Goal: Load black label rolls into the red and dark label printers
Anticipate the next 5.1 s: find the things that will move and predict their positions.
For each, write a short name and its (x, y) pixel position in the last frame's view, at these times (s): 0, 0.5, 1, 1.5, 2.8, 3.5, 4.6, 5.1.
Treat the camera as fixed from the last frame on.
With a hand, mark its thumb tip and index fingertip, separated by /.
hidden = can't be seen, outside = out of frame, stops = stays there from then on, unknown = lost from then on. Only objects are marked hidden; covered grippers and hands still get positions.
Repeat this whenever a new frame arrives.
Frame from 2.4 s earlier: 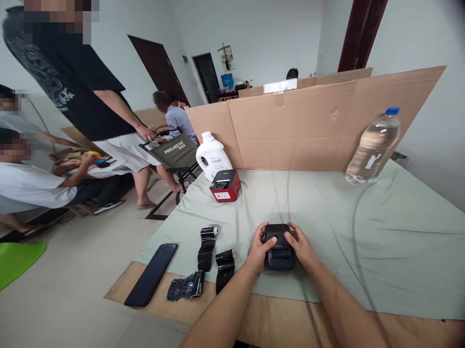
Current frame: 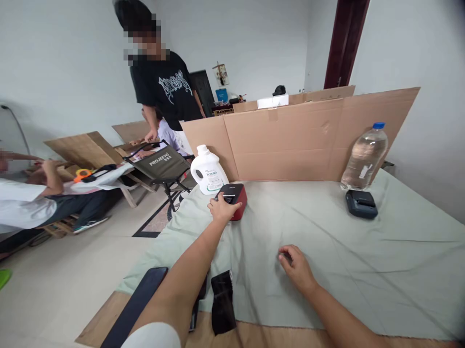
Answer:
red label printer: (233, 200) (297, 243) (292, 247) (291, 246) (294, 250) (291, 252) (290, 249) (292, 246)
black label roll with smooth tail: (222, 300) (222, 300) (222, 300) (222, 300) (222, 300) (222, 300) (222, 300) (286, 299)
black label roll with streaked tail: hidden hidden hidden hidden (297, 253) (294, 246) (180, 271) (180, 271)
left hand: (240, 203)/(222, 194) (318, 273)/(290, 242) (305, 279)/(284, 251) (273, 250)/(278, 233) (290, 235)/(296, 232) (294, 245)/(297, 233) (209, 264)/(213, 252) (281, 282)/(284, 262)

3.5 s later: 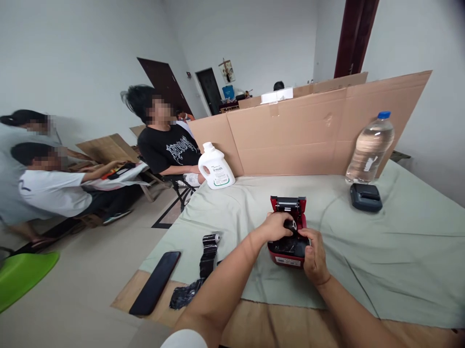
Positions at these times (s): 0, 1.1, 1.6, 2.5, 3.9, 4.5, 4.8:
red label printer: (288, 240) (287, 237) (289, 234) (288, 235) (288, 233) (290, 231) (258, 207)
black label roll with smooth tail: (221, 273) (221, 273) (274, 275) (284, 241) (288, 245) hidden hidden
black label roll with streaked tail: (289, 234) (187, 254) stops
left hand: (292, 234)/(296, 224) (215, 249)/(218, 240) (275, 265)/(279, 248) (293, 227)/(296, 225) (272, 244)/(274, 233) (278, 240)/(273, 224) (239, 206)/(251, 206)
right hand: (309, 246)/(300, 234) (304, 244)/(297, 237) (303, 244)/(297, 236) (294, 249)/(291, 244) (284, 250)/(294, 236) (313, 230)/(305, 223) (294, 238)/(290, 229)

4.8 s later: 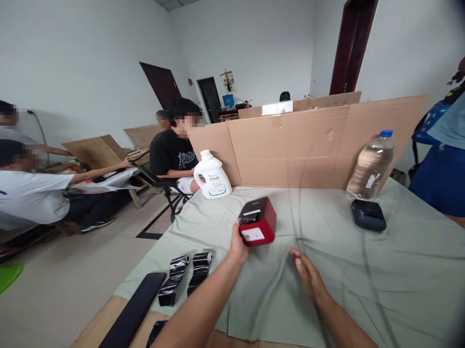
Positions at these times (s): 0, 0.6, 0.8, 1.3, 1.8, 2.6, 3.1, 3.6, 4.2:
dark label printer: (368, 216) (368, 216) (368, 216) (368, 216) (364, 207) (279, 263) (283, 271) (284, 268) (288, 269)
red label printer: (257, 221) (220, 202) (220, 199) (218, 203) stops
left hand: (237, 221)/(250, 220) (203, 202)/(203, 202) (224, 208)/(223, 204) (270, 250)/(273, 254) (276, 252)/(277, 257) (270, 253)/(266, 236) (280, 260)/(272, 236) (272, 255)/(273, 236) (273, 265)/(276, 237)
right hand: (297, 260)/(292, 249) (289, 263)/(285, 259) (288, 263)/(285, 260) (294, 298)/(290, 296) (351, 212)/(369, 202) (274, 284)/(281, 257) (285, 270)/(297, 244) (283, 269)/(296, 243) (290, 264)/(297, 244)

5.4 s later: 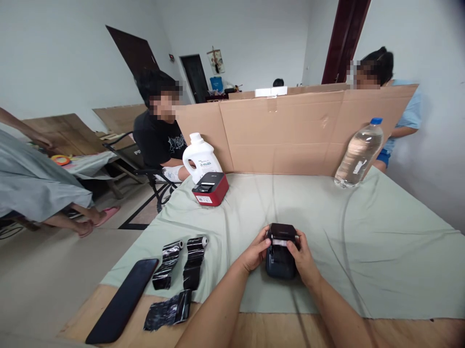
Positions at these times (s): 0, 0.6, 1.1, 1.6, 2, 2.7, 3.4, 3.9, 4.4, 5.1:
dark label printer: (281, 252) (279, 253) (278, 256) (276, 260) (277, 264) (275, 266) (276, 267) (278, 268) stops
black label roll with crinkled tail: (169, 310) (169, 310) (169, 310) (169, 310) (169, 310) (169, 310) (169, 310) (169, 310) (178, 309) (280, 267)
white label roll with black tail: (280, 244) (280, 244) (278, 253) (275, 257) (276, 262) (275, 263) (273, 263) (255, 267) (211, 281) (211, 281)
left hand: (271, 239)/(277, 228) (274, 240)/(272, 231) (277, 252)/(279, 244) (282, 258)/(276, 252) (283, 264)/(275, 257) unknown
right hand: (288, 239)/(290, 231) (293, 234)/(289, 236) (289, 236)/(287, 238) (288, 238)/(284, 240) (284, 241)/(281, 240) (283, 246)/(285, 229) (285, 245)/(285, 229) (289, 240)/(284, 233) stops

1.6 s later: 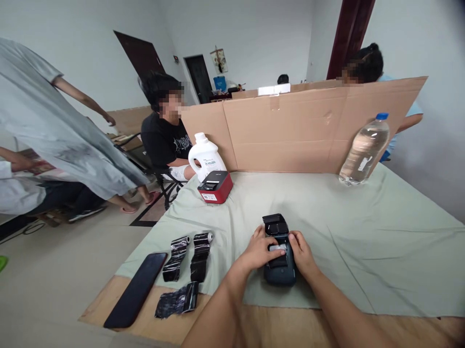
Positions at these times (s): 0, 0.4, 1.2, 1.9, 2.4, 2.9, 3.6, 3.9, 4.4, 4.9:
dark label printer: (279, 255) (280, 259) stops
black label roll with crinkled tail: (178, 301) (178, 301) (178, 301) (178, 301) (178, 301) (187, 299) (283, 262) (282, 264) (279, 271) (281, 262)
white label roll with black tail: (278, 252) (279, 257) (278, 257) (276, 258) (258, 261) (217, 274) stops
right hand: (291, 234)/(287, 237) (287, 237)/(284, 236) (286, 242)/(288, 226) (289, 241)/(288, 226) (292, 236)/(287, 230) stops

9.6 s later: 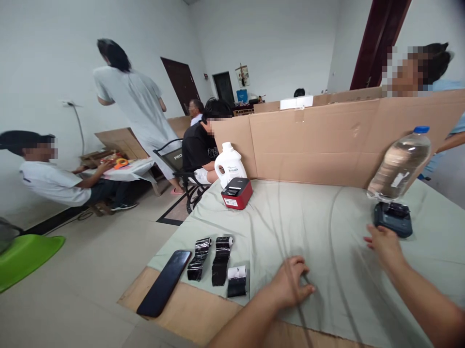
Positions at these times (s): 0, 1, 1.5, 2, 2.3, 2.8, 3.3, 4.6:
red label printer: (237, 193) (252, 195) (313, 246) stops
black label roll with smooth tail: hidden hidden hidden hidden hidden hidden (314, 257) (282, 240)
left hand: (315, 296)/(312, 273) (255, 198)/(239, 187) (327, 273)/(299, 242) (313, 271)/(295, 248) (291, 253)/(295, 230) (294, 253)/(286, 219) (296, 250)/(297, 226) (276, 231)/(277, 220)
right hand: (357, 227)/(362, 226) (305, 259)/(303, 259) unknown

